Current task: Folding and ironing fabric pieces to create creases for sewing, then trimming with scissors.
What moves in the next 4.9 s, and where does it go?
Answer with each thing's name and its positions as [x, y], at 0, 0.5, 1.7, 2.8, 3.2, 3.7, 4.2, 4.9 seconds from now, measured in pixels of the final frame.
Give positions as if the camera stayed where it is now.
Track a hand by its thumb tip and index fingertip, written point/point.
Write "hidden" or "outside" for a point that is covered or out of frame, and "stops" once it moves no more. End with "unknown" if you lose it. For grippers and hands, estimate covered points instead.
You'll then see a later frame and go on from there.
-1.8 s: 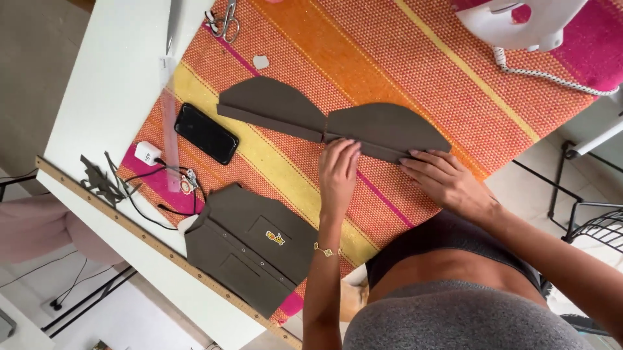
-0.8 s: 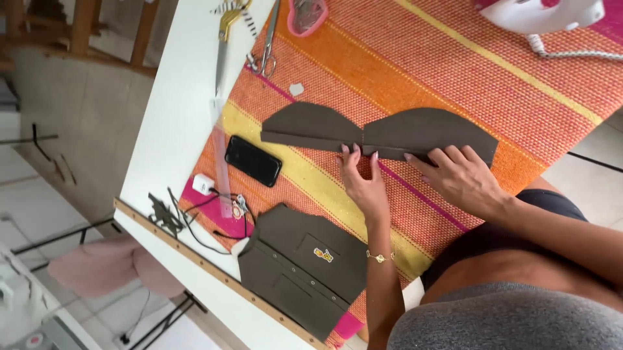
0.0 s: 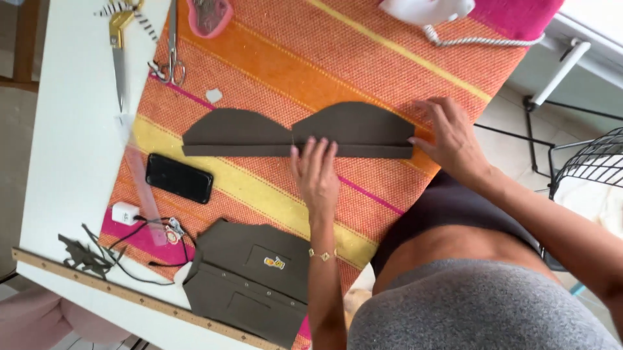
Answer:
white and magenta iron: [428, 10] [428, 10] [428, 10] [428, 10] [428, 10] outside [441, 70] [401, 109]
olive curved sleeve piece: [353, 129] [354, 128] [368, 148] [371, 147] [367, 152] [365, 157] [367, 158] [357, 169]
left hand: [329, 154]/[336, 147] [350, 155]/[357, 144] [413, 146]/[410, 122] [408, 149]/[407, 126] [409, 154]/[394, 129] [407, 161]/[385, 137] [407, 162]/[386, 140] [373, 171]/[357, 164]
right hand: [410, 144]/[416, 107] [397, 158]/[386, 152] [414, 136]/[411, 129] [421, 123]/[412, 116] [429, 123]/[406, 119] [426, 27]/outside [466, 60]/[448, 62] [413, 121]/[413, 91]

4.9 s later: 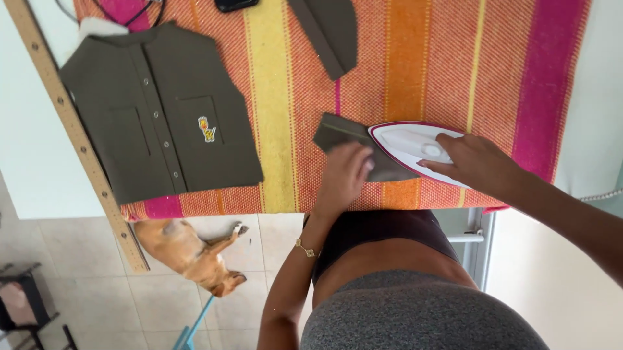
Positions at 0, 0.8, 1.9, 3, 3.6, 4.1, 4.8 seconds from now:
white and magenta iron: [426, 151] [405, 140] [370, 129] [366, 133] [361, 132] [368, 135] [391, 142]
olive curved sleeve piece: [360, 148] [351, 156] [343, 162] [346, 159] [344, 158] [345, 157] [341, 153]
left hand: [368, 163]/[364, 146] [322, 128]/[316, 139] [306, 134]/[304, 133] stops
right hand: [425, 166]/[442, 151] [420, 159]/[418, 146] [407, 138]/[367, 135] [355, 133]/[383, 115] [355, 136]/[380, 118] [363, 140]/[392, 125] [418, 155]/[388, 142]

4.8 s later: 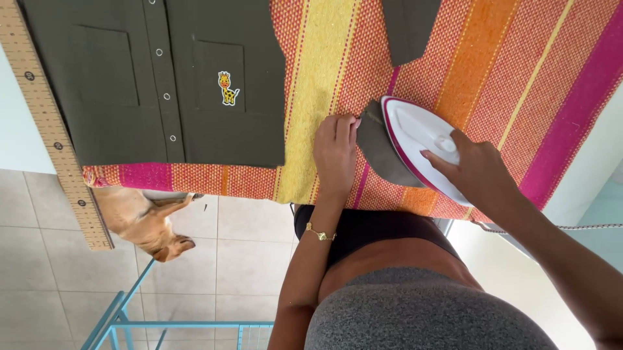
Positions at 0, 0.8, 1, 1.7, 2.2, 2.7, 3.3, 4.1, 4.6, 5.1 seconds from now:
white and magenta iron: [428, 148] [479, 186] [484, 189] [471, 172] [425, 124] [476, 174] [597, 187] [536, 195] [515, 151] [528, 117]
olive curved sleeve piece: [382, 151] [409, 148] [410, 147] [405, 149] [394, 156] [415, 150] [427, 157] [469, 114] [463, 116] [472, 119]
left hand: [355, 120]/[354, 122] [362, 119]/[362, 120] [363, 117]/[361, 118] [362, 118]/[360, 120] [355, 116]/[349, 106] [406, 109]/[383, 90] [408, 138]/[411, 119] [444, 199]/[453, 179] [435, 189]/[450, 178] [433, 189]/[441, 182]
right hand: [448, 166]/[425, 147] [476, 200]/[485, 185] [475, 200]/[497, 190] [463, 188]/[469, 173] [408, 135]/[424, 124] [465, 187]/[483, 177] [578, 189]/[584, 191] [513, 199]/[526, 190] [493, 145]/[504, 145] [513, 95]/[521, 114]

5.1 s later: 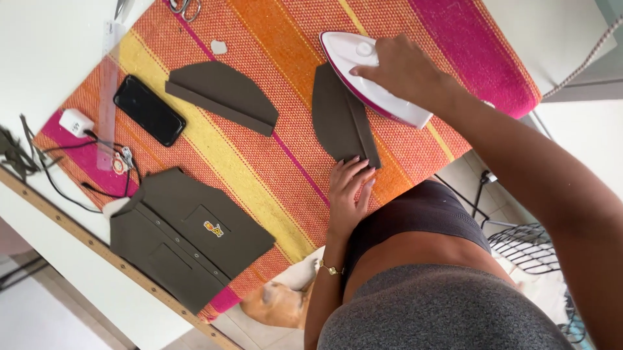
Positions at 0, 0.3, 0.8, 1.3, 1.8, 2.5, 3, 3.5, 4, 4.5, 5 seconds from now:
white and magenta iron: [372, 78] [379, 114] [376, 133] [383, 9] outside outside outside stops
olive curved sleeve piece: [341, 117] [341, 122] [341, 122] [341, 122] [341, 122] [341, 122] [353, 120] [344, 107] [365, 49] [376, 85] [362, 93]
olive curved sleeve piece: [223, 95] [223, 95] [223, 95] [223, 95] [223, 95] [230, 91] [268, 147] [295, 201] [337, 109] [356, 64] [316, 95]
left hand: [370, 179]/[374, 168] [336, 167]/[335, 151] [337, 158]/[327, 133] [329, 163]/[318, 139] [290, 175]/[278, 152] [233, 99]/[222, 106] [272, 151]/[271, 155] [294, 197]/[295, 205] [354, 110]/[351, 108] [323, 117]/[315, 116] [284, 150]/[273, 146]
right hand: [352, 73]/[383, 67] [383, 109]/[372, 101] [354, 125]/[385, 130] [363, 3]/outside outside outside [361, 82]/[350, 49] [363, 63]/[358, 48] [397, 81]/[393, 45] [401, 39]/[399, 10] [360, 68]/[360, 44]

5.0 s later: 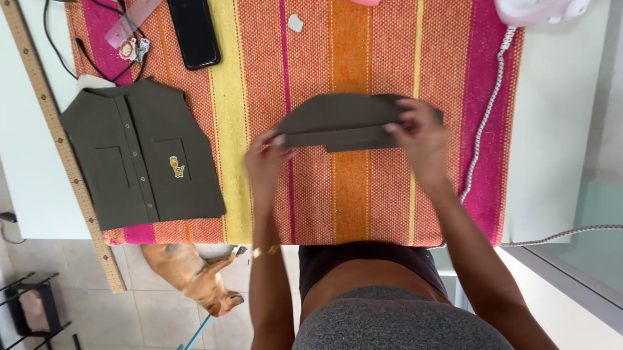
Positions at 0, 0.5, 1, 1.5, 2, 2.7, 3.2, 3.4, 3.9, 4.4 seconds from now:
olive curved sleeve piece: [375, 144] [379, 121] [374, 128] stops
olive curved sleeve piece: [339, 119] [262, 144] [259, 145] [263, 145] [261, 147] [261, 147] [261, 147] [261, 147] [261, 147] [242, 149]
left hand: [281, 142]/[275, 132] [310, 181]/[306, 158] [316, 178]/[312, 155] [314, 182]/[321, 157] [317, 181]/[324, 155] [322, 188]/[323, 160] [319, 185]/[323, 160] [318, 184]/[322, 160] [319, 191]/[317, 166] [210, 214]/[177, 201]
right hand: [387, 124]/[400, 106] [335, 158]/[326, 149] [325, 157]/[323, 154] [327, 165]/[322, 155] [354, 175]/[366, 142] [409, 164]/[430, 139] [455, 204]/[468, 184] [472, 225]/[477, 210] [414, 172]/[422, 153] [255, 144]/[246, 120]

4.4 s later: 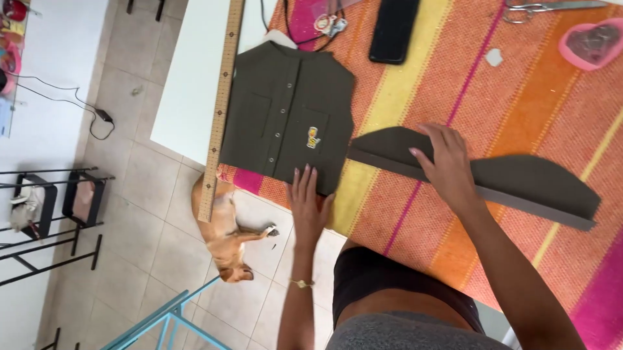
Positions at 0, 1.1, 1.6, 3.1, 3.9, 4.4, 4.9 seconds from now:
olive curved sleeve piece: [533, 189] [533, 189] [533, 189] [533, 189] [553, 184] [583, 168] [544, 87]
olive curved sleeve piece: [394, 151] hidden [465, 59] stops
olive shirt body with giraffe patch: [287, 115] [291, 114] [297, 120] [347, 171] [378, 193] [379, 196] [382, 191]
left hand: [332, 194]/[314, 170] [264, 182]/[245, 172] [267, 172]/[270, 173] [258, 184]/[230, 167] [300, 113]/[304, 107] [304, 118]/[306, 110] [307, 118]/[309, 111]

